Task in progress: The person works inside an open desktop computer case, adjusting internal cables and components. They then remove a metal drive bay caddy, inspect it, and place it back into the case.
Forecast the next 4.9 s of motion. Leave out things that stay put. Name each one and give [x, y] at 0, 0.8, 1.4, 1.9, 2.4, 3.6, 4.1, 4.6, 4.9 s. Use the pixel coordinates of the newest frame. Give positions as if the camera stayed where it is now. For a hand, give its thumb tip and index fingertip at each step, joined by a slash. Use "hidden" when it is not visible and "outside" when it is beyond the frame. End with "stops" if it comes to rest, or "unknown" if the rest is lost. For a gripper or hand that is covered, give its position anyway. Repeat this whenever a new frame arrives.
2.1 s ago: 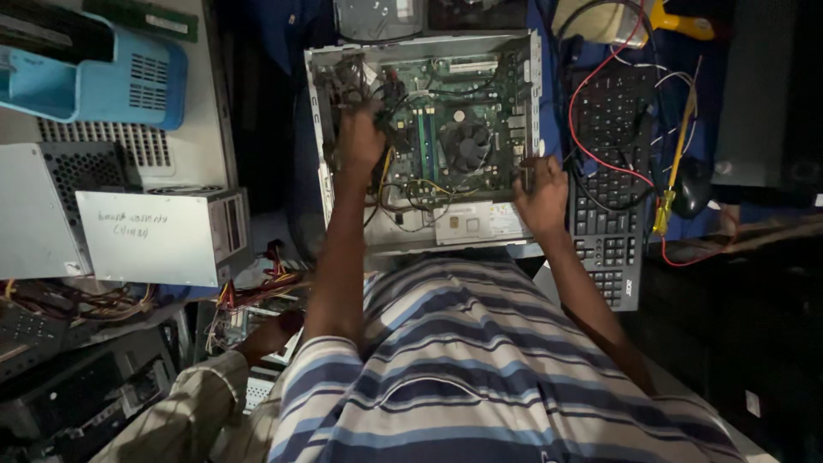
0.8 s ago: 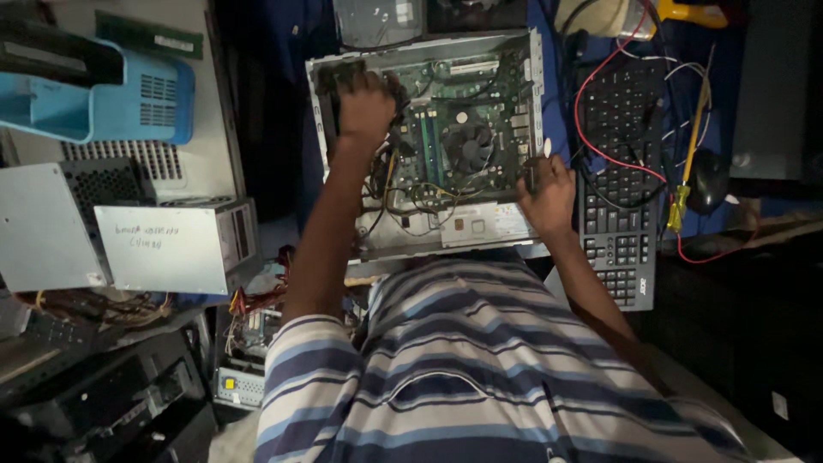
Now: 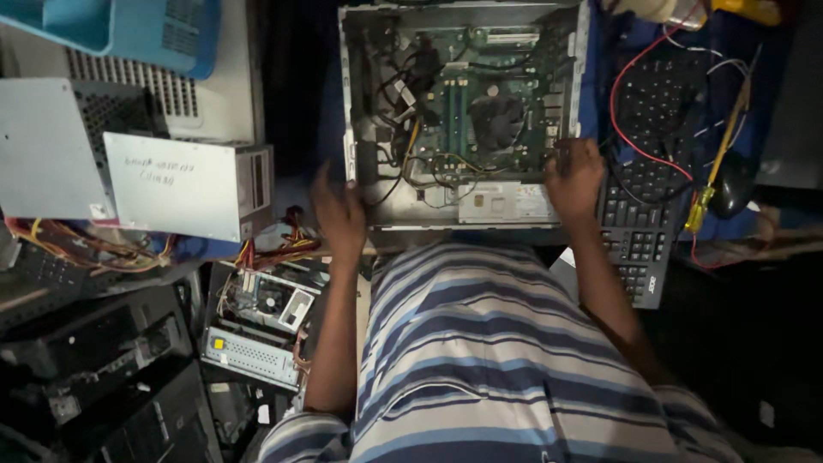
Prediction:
black plastic fan shroud: outside outside outside outside outside outside outside [720, 78] [608, 106]
bunch of black cables with white tags: [409, 80] [409, 80] [409, 80] [409, 80] [409, 80] [409, 80] [409, 80] [409, 80] [467, 31]
left hand: [347, 183]/[329, 168] [356, 189]/[355, 191] [353, 137]/[356, 132] [349, 137]/[354, 139] [348, 138]/[351, 145] [364, 187]/[366, 200] [424, 176]/[412, 153] [487, 109]/[483, 108] [457, 79]/[472, 58]
right hand: [553, 161]/[560, 146] [557, 153]/[565, 137] [547, 118]/[553, 105] [547, 117]/[555, 100] [547, 138]/[555, 122] outside [683, 18]/[670, 19] [680, 134]/[675, 125] [597, 141]/[603, 125]

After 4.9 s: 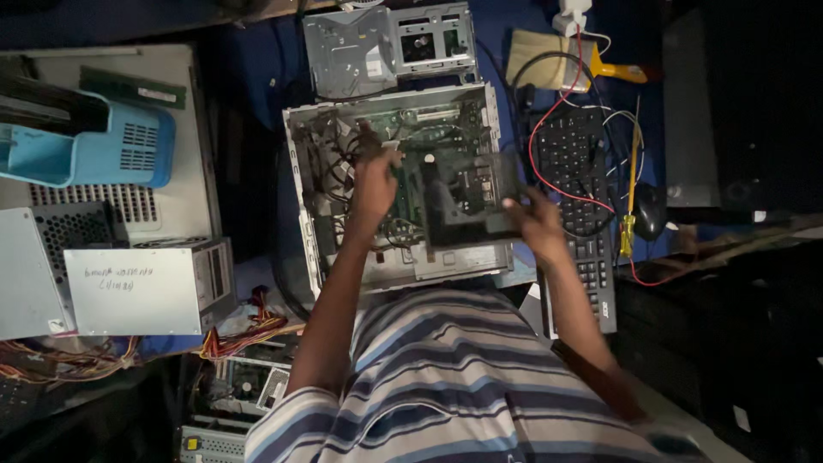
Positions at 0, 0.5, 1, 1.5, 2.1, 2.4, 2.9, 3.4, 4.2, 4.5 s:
black plastic fan shroud: [469, 198] [441, 191] [441, 195] [444, 193] [433, 185] [436, 183] [448, 201] [453, 199] stops
bunch of black cables with white tags: [360, 152] [362, 159] [363, 164] [358, 162] [364, 168] stops
left hand: [382, 167]/[392, 151] [398, 182]/[396, 181] [399, 193]/[393, 193] [416, 151]/[405, 142] [415, 246]/[407, 243] [404, 243]/[402, 237] [397, 192]/[391, 169] [430, 239]/[425, 228] [429, 234]/[422, 216] [434, 201]/[415, 199]
right hand: [507, 205]/[511, 190] [480, 196]/[497, 179] [488, 195]/[494, 177] [463, 232]/[472, 226] [473, 232]/[481, 214] [443, 256]/[443, 226] [512, 208]/[513, 200] [494, 200]/[504, 174] [488, 203]/[501, 168] [487, 201]/[504, 172]

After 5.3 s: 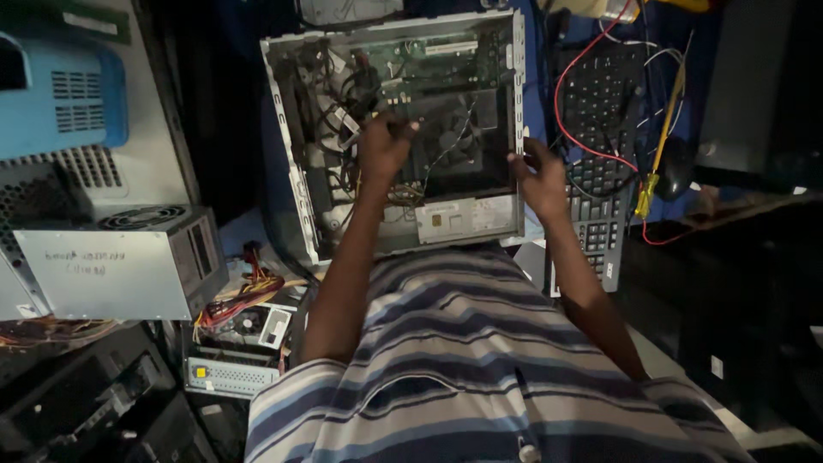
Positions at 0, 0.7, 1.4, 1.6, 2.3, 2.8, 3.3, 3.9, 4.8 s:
bunch of black cables with white tags: [352, 103] [352, 103] [352, 103] [352, 103] [352, 103] [349, 99] [352, 100] [355, 79] [327, 82]
left hand: [415, 129]/[403, 127] [417, 158]/[406, 152] [410, 167]/[413, 118] [409, 168]/[413, 117] [413, 176]/[403, 140] [390, 210]/[381, 204] [393, 116]/[354, 78] [376, 106]/[355, 76] [383, 27]/outside
right hand: [512, 157]/[521, 142] [480, 161]/[523, 124] [481, 166]/[488, 104] [484, 146]/[491, 101] [484, 160]/[481, 108] [411, 115]/[394, 86] [444, 161]/[430, 138] [421, 60]/[421, 53] outside

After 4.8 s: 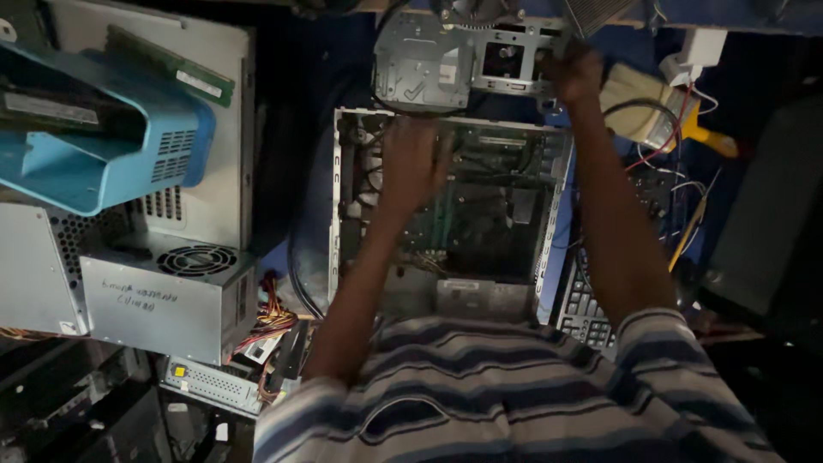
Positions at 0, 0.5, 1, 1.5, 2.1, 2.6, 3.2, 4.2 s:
silver metal drive bay caddy: [465, 60] [466, 63] [475, 56] [496, 80] [492, 135] [480, 165] [487, 167] [436, 219]
bunch of black cables with white tags: [381, 161] [394, 178] stops
left hand: [449, 140]/[442, 118] [401, 52]/[391, 59] [407, 92]/[409, 46] [423, 120]/[386, 72] [403, 166]/[377, 131] [403, 208]/[375, 158] [467, 264]/[421, 188] [382, 350]/[302, 296]
right hand: [538, 56]/[550, 60] [549, 43]/[555, 32] [579, 46]/[572, 43] [605, 77]/[586, 79] [584, 149]/[579, 146] [610, 140]/[615, 113] [586, 139]/[546, 100] [573, 137]/[548, 115]

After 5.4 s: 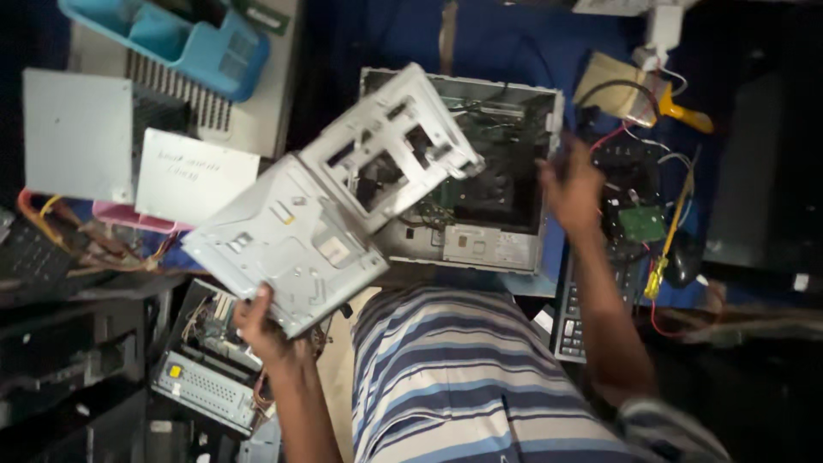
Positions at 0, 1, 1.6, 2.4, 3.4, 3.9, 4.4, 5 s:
silver metal drive bay caddy: [332, 203] [375, 263] [450, 194] [454, 183] [502, 194] [502, 145] [501, 157] [485, 204]
left hand: [267, 291]/[260, 272] [324, 334]/[313, 309] [426, 326]/[426, 309] [383, 264]/[370, 238] [368, 188]/[402, 179] [419, 263]/[440, 230] [423, 273]/[444, 240] [456, 239]/[413, 191]
right hand: [547, 165]/[566, 141] [524, 109]/[536, 107] [511, 176]/[486, 176] [487, 207]/[472, 187] [525, 150]/[509, 146] [531, 152]/[501, 166] [531, 153]/[498, 162] [536, 167]/[520, 134]

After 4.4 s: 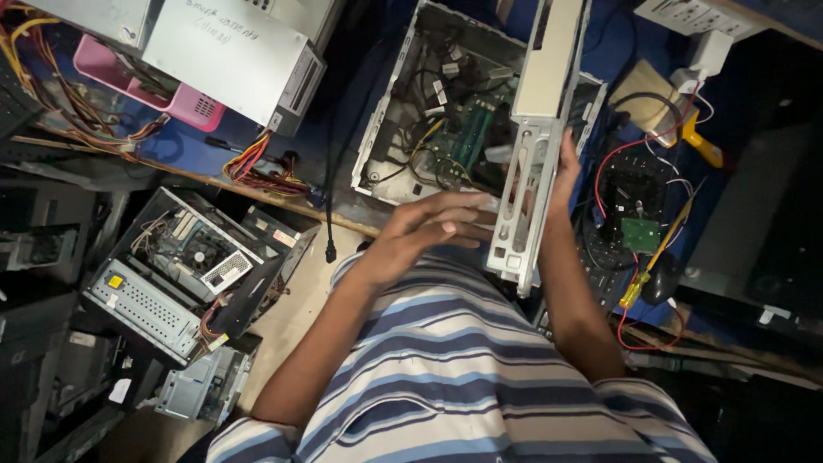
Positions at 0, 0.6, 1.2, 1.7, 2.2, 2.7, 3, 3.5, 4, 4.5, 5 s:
silver metal drive bay caddy: [540, 129] [523, 172] [565, 192] [557, 207] [560, 209] [557, 210] [513, 205] [433, 166] [438, 162] [436, 164] [453, 186]
left hand: [453, 226]/[480, 196] [506, 197]/[466, 133] [504, 297]/[469, 217] [496, 305]/[473, 234] [498, 305]/[476, 233] [499, 307]/[479, 242] [464, 275]/[432, 203] [336, 151]/[369, 138] [357, 138]/[394, 132] [357, 139]/[393, 134] [387, 141]/[399, 130]
right hand: [573, 132]/[535, 133] [578, 149]/[566, 109] [613, 230]/[608, 140] [607, 246]/[604, 160] [606, 249]/[606, 169] [605, 251]/[603, 169] [579, 238]/[588, 164] [657, 297]/[605, 229] [576, 369]/[540, 281] [569, 362]/[538, 283] [649, 220]/[591, 196]

